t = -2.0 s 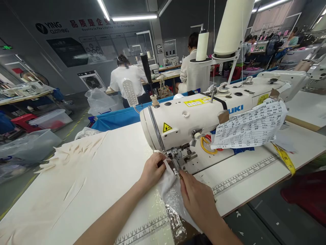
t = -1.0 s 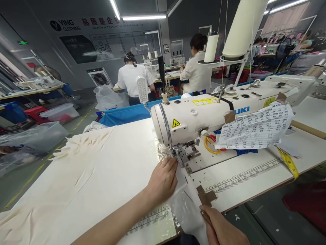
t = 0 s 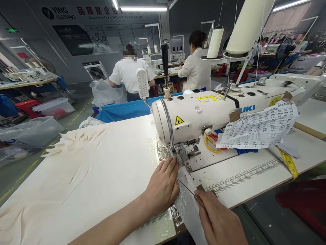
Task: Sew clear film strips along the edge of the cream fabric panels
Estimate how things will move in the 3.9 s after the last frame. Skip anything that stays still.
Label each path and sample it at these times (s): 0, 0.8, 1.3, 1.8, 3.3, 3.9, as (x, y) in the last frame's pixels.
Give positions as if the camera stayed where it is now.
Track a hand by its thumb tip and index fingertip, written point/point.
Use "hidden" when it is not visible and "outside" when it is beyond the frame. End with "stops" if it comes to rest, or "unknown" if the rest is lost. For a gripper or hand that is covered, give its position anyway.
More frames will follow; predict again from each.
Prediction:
sheer cream fabric panel: (187, 203) (182, 191) (177, 186) (181, 184) (164, 154) (159, 146)
wooden-handled awl: (196, 197) (188, 186) (185, 183) (198, 187) (202, 183) (182, 183)
long cream elastic strip: hidden hidden hidden (199, 211) (196, 200) hidden
left hand: (177, 180)/(181, 164) (175, 176)/(180, 162) (169, 167)/(176, 158) (178, 179)/(180, 165) (179, 179)/(180, 163) (174, 171)/(177, 160)
right hand: (203, 205)/(194, 194) (196, 193)/(186, 185) (192, 191)/(183, 183) (200, 194)/(193, 185) (201, 189)/(198, 177) (181, 182)/(176, 176)

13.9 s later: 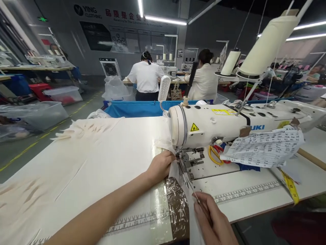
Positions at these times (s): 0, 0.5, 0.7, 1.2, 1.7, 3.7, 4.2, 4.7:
sheer cream fabric panel: (184, 187) (182, 195) (181, 194) (180, 194) (178, 192) (192, 211) (193, 219) (189, 221)
wooden-handled awl: (199, 203) (186, 174) (186, 172) (184, 172) (184, 170) hidden hidden (203, 217)
left hand: (174, 161)/(175, 162) (176, 160)/(178, 163) (176, 161)/(179, 162) (177, 160)/(178, 162) (173, 161)/(175, 160) (173, 172)/(181, 165) (171, 171)/(180, 164) (173, 168)/(179, 165)
right hand: (198, 199)/(194, 195) (191, 182)/(185, 174) (190, 180)/(184, 172) stops

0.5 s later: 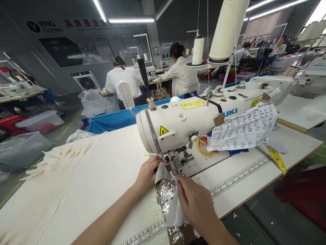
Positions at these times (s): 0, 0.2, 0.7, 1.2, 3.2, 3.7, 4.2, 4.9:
sheer cream fabric panel: (174, 201) (174, 200) (172, 200) (171, 198) (190, 212) (191, 221) (187, 226) (178, 214)
wooden-handled awl: (176, 177) (175, 175) (174, 175) (174, 172) hidden hidden (198, 218) (182, 196)
left hand: (164, 165)/(167, 166) (164, 165)/(168, 166) (164, 164)/(167, 166) (162, 165)/(164, 164) (163, 177)/(171, 167) (161, 177)/(170, 167) (162, 174)/(169, 168) (164, 177)/(171, 170)

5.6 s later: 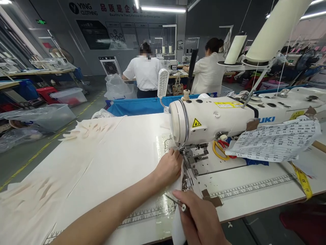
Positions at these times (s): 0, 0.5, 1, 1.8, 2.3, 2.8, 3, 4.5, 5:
sheer cream fabric panel: (178, 208) (181, 181) (179, 178) (177, 177) (178, 173) (184, 178) stops
wooden-handled awl: (182, 206) (194, 173) (192, 172) (190, 170) (191, 170) (200, 172) (199, 173) outside outside
long cream elastic strip: hidden hidden hidden hidden (207, 223) (207, 223) (207, 223) outside outside
left hand: (180, 161)/(181, 163) (179, 154)/(181, 158) (179, 154)/(181, 158) (178, 155)/(180, 157) (177, 156)/(179, 157) outside (197, 239)/(194, 226) unknown
right hand: (185, 210)/(175, 194) (199, 180)/(193, 172) (195, 176)/(189, 169) (194, 175)/(189, 167) (192, 175)/(189, 169) (198, 175)/(195, 171) (198, 176)/(196, 174) outside outside

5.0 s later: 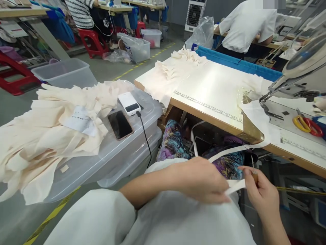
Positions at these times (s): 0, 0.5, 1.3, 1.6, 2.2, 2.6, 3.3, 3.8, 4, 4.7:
sheer cream fabric panel: (257, 114) (257, 114) (257, 114) (258, 118) (257, 119) (261, 115) (243, 108) (245, 112) (248, 116) (245, 116)
wooden-handled awl: (254, 174) (274, 181) (298, 137) (275, 125) (290, 120) (280, 110) (285, 92) (259, 116) (272, 118) (267, 111)
long cream elastic strip: (234, 185) (238, 189) (257, 140) stops
left hand: (227, 209)/(211, 205) (222, 194)/(211, 191) (257, 117)/(261, 121) (258, 115)/(255, 116) (254, 120)/(252, 121) (266, 113)/(264, 116) (258, 103)/(253, 106) (256, 99)/(256, 104) stops
right hand: (243, 171)/(238, 168) (264, 176)/(258, 175) (298, 139)/(287, 132) (274, 122)/(270, 125) (288, 115)/(274, 121) (278, 106)/(264, 108) (283, 91)/(276, 86) (263, 113)/(249, 114) (275, 117)/(264, 117) (270, 115)/(266, 111)

